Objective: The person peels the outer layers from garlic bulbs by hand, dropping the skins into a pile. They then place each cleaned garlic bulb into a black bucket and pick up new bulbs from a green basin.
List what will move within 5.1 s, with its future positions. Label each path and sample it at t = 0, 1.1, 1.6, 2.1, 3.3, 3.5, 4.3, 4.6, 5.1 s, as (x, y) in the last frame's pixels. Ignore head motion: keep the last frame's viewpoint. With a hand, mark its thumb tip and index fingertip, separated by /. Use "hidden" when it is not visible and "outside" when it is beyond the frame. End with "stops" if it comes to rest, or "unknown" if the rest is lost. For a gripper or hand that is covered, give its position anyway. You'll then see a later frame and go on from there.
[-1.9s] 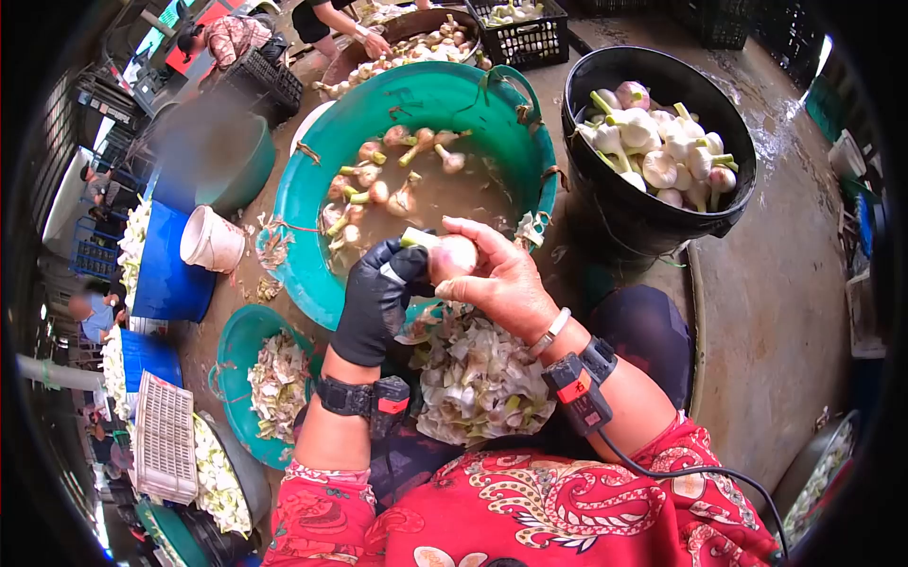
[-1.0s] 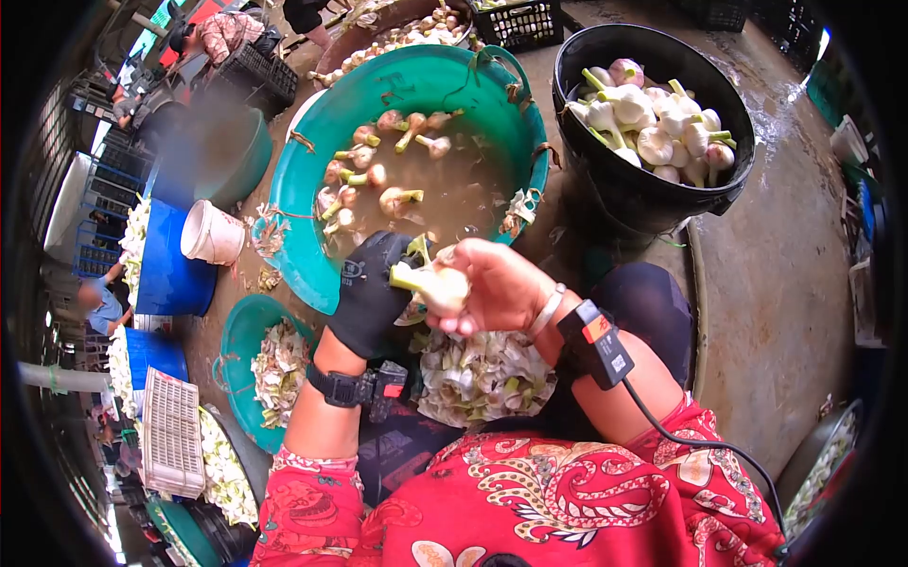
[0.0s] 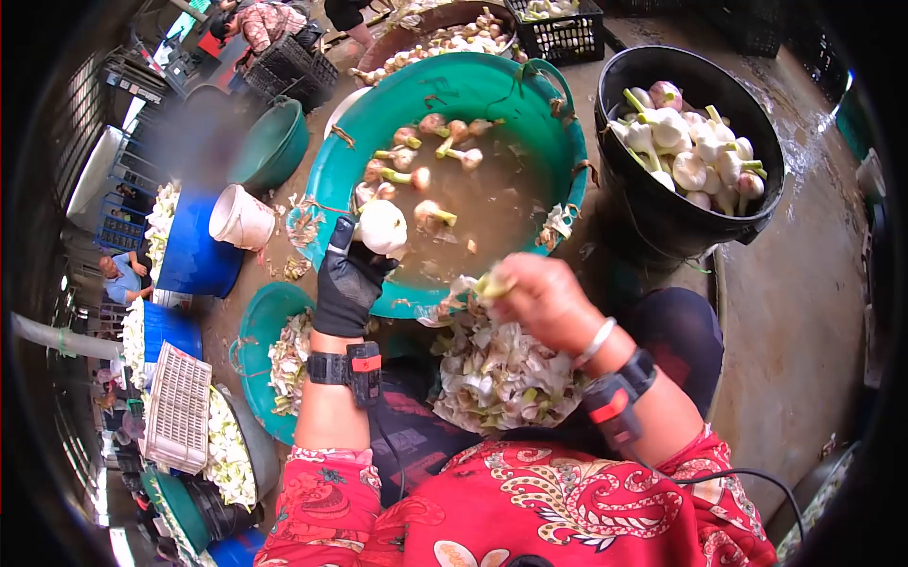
garlic bulb: (427, 213) (426, 213) (462, 251) (482, 275) (365, 221) (399, 192) hidden hidden hidden
garlic bulb: (420, 179) (420, 179) (420, 179) (420, 179) (420, 179) (420, 179) (426, 204) (444, 201) (469, 255)
left hand: (342, 222)/(372, 213) (401, 211)/(411, 198) (423, 242)/(435, 227) (443, 268)/(452, 254) (324, 220)/(347, 215) (340, 187)/(369, 178) (432, 192)/(431, 182) (425, 191)/(438, 178) (435, 247)/(446, 237)
right hand: (502, 287)/(494, 288) (477, 261)/(473, 233) (445, 280)/(462, 225) (491, 239)/(462, 267) (523, 244)/(512, 239) (509, 263)/(493, 247) (498, 267)/(506, 262) (478, 249)/(489, 204) (455, 289)/(472, 222)

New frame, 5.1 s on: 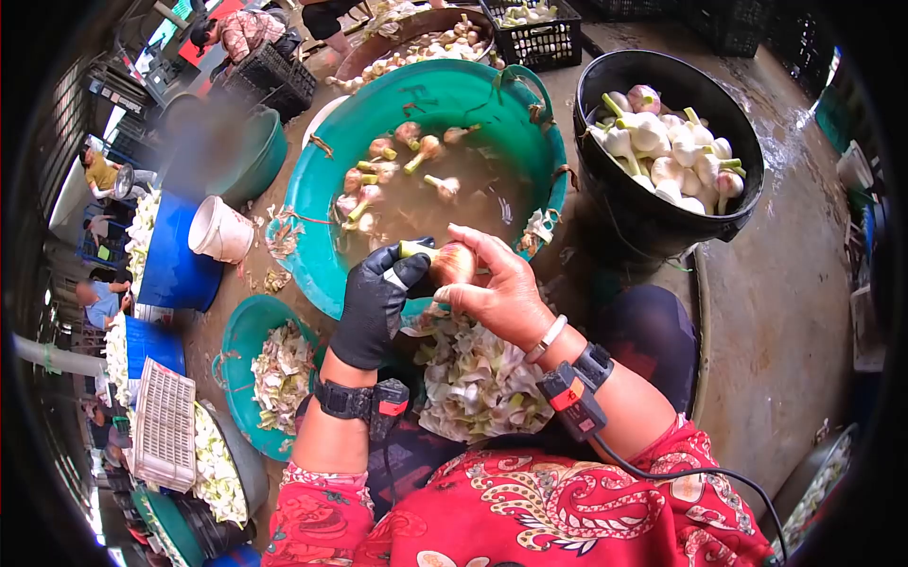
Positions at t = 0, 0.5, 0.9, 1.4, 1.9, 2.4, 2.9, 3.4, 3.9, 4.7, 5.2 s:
garlic bulb: (451, 264) (456, 286) (448, 320) (439, 309) (367, 250) (442, 235) (396, 232) hidden hidden hidden hidden
garlic bulb: (447, 187) (447, 187) (447, 187) (447, 187) (447, 187) (447, 187) (447, 187) (447, 187) (478, 190) (453, 248) (458, 244)
left hand: (418, 257)/(428, 246) (424, 285)/(431, 274) (434, 296)/(440, 265) (420, 298)/(427, 277) (333, 236)/(354, 228) (397, 236)/(414, 221) (352, 232)/(373, 224) (456, 163)/(444, 149) (473, 180)/(478, 181) (422, 232)/(438, 239) (439, 248)/(447, 231)
right hand: (438, 298)/(454, 231) (469, 256)/(450, 286) (452, 285)/(409, 310) (446, 275)/(430, 271) (508, 230)/(496, 224) (445, 288)/(478, 232) (507, 313)/(504, 312) (490, 314)/(484, 309) (499, 252)/(495, 229) (448, 256)/(452, 227) (465, 241)/(453, 225)

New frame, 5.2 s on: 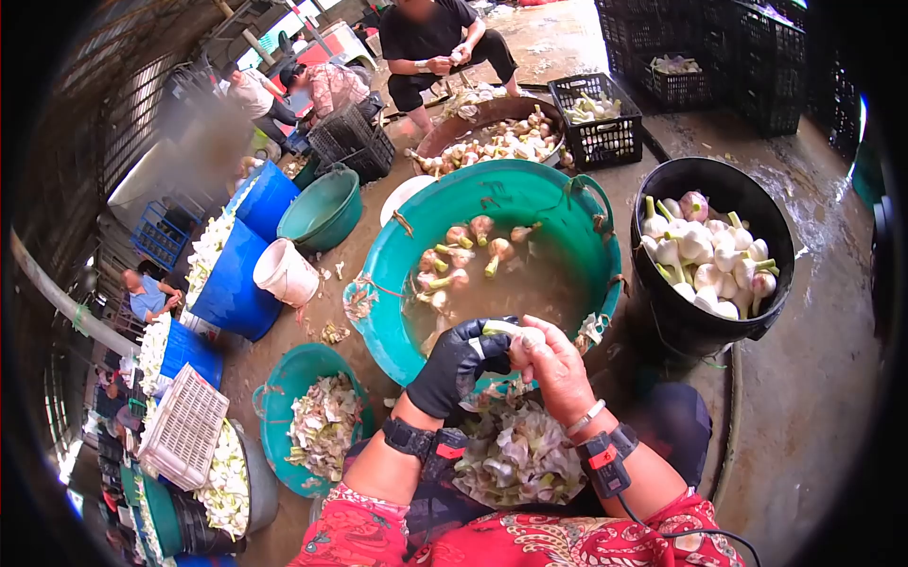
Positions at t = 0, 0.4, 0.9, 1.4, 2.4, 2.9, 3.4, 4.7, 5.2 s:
garlic bulb: (526, 342) (511, 382) (514, 371) (489, 335) hidden hidden hidden hidden hidden
garlic bulb: (458, 279) (458, 279) (458, 279) (458, 279) (463, 272) (471, 277) (504, 355) (506, 379) (479, 331)
left hand: (510, 342)/(518, 328) (494, 359)/(505, 345) (497, 363)/(503, 344) (459, 330)/(478, 330) (455, 288)/(451, 265) (460, 281)/(458, 276) (471, 342)/(482, 331) (488, 367)/(494, 352) (446, 326)/(464, 315)
right hand: (531, 339)/(521, 323) (514, 358)/(498, 375) (520, 349)/(514, 354) (520, 438)/(514, 432) (527, 379)/(526, 371) (514, 355)/(519, 333) (490, 374)/(502, 330) (519, 352)/(512, 357) (525, 435)/(523, 429)

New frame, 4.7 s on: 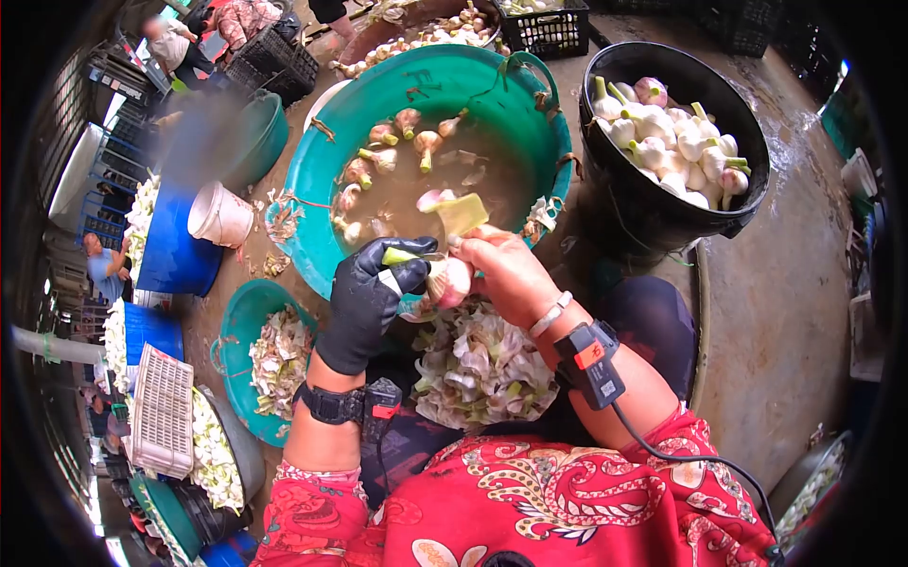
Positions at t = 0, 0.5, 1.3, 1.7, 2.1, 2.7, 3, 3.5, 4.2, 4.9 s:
garlic bulb: (448, 281) (410, 228) (452, 164) (581, 163) (699, 177) stops
garlic bulb: hidden hidden hidden hidden (355, 246) (437, 259) (443, 253) (451, 246) (446, 270) (425, 248)
left hand: (419, 267)/(425, 249) (362, 224)/(385, 209) (404, 168)/(412, 132) (353, 222)/(358, 206) (342, 241)/(340, 232) (412, 263)/(416, 242) (411, 241)/(426, 225) (423, 246)/(435, 228) (394, 267)/(405, 235) (400, 256)/(405, 231)
right hand: (456, 245)/(448, 251) (480, 345)/(477, 339) (461, 343)/(459, 345) (470, 348)/(470, 348) (441, 308)/(439, 313) (424, 285)/(428, 225) (434, 284)/(443, 224) (447, 267)/(455, 223) (468, 263)/(441, 253) (463, 305)/(464, 295)

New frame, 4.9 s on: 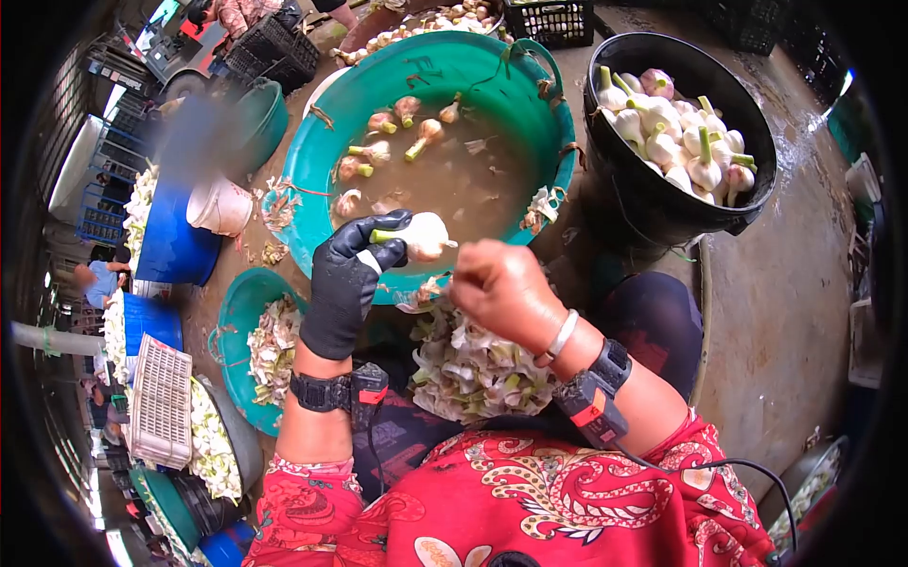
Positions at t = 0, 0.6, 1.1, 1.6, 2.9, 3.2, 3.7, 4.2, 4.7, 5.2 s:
garlic bulb: (424, 237) (438, 244) (413, 97) (659, 115) stops
garlic bulb: (348, 203) (348, 203) (350, 202) (353, 201) (434, 265) (439, 275) (441, 280) (431, 282) (402, 283) (431, 287)
left hand: (396, 246)/(401, 221) (412, 245)/(416, 226) (304, 112)/(340, 98) (360, 201)/(353, 182) (450, 298)/(428, 231) (456, 310)/(437, 242) (456, 315)/(436, 250) (440, 308)/(413, 257) (390, 287)/(397, 257) (430, 292)/(434, 247)
right hand: (461, 297)/(462, 287) (461, 276)/(466, 271) (456, 372)/(456, 367) (460, 351)/(461, 347) (459, 263)/(457, 266) (469, 271)/(469, 271) (486, 255)/(479, 264) (448, 272)/(455, 243) (523, 215)/(513, 216) (459, 287)/(449, 258)

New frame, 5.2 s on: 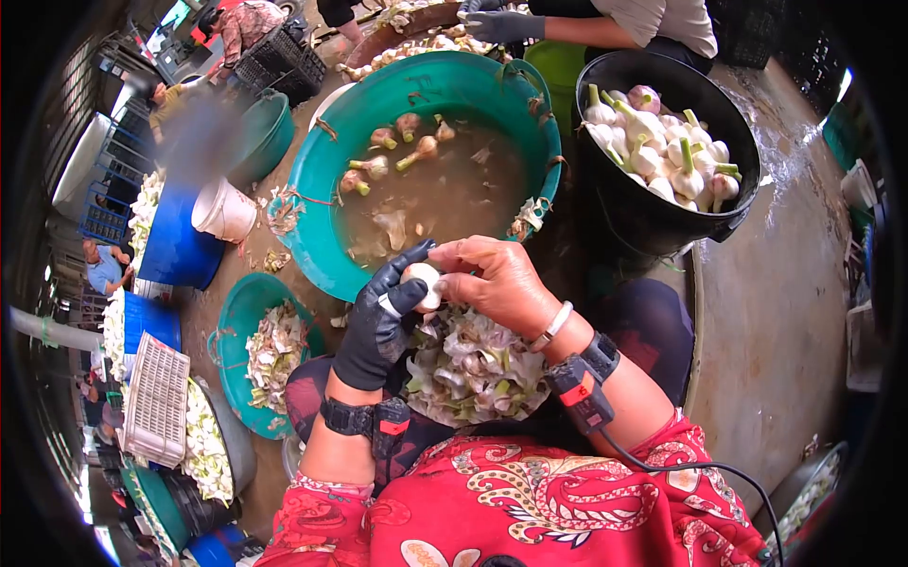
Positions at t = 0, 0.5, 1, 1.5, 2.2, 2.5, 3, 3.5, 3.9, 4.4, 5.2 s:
garlic bulb: (421, 285) (429, 286) (436, 298) (428, 294) (450, 288) (436, 267) (445, 295) (456, 312) (427, 290) (430, 292) hidden
left hand: (419, 286)/(425, 248) (453, 311)/(434, 252) (456, 327)/(441, 253) (447, 321)/(430, 253) (426, 308)/(447, 270) (420, 284)/(442, 265) (462, 300)/(460, 260) (448, 313)/(464, 266) (417, 286)/(431, 251) (423, 299)/(432, 247) (405, 173)/(395, 152)
right hand: (445, 283)/(437, 257) (455, 287)/(458, 288) (459, 279)/(457, 280) (455, 264)/(452, 275) (465, 256)/(481, 262) (464, 255)/(481, 261) (461, 264)/(481, 271) (508, 222)/(520, 222) (443, 314)/(460, 304) (501, 235)/(501, 253) (471, 307)/(446, 300)

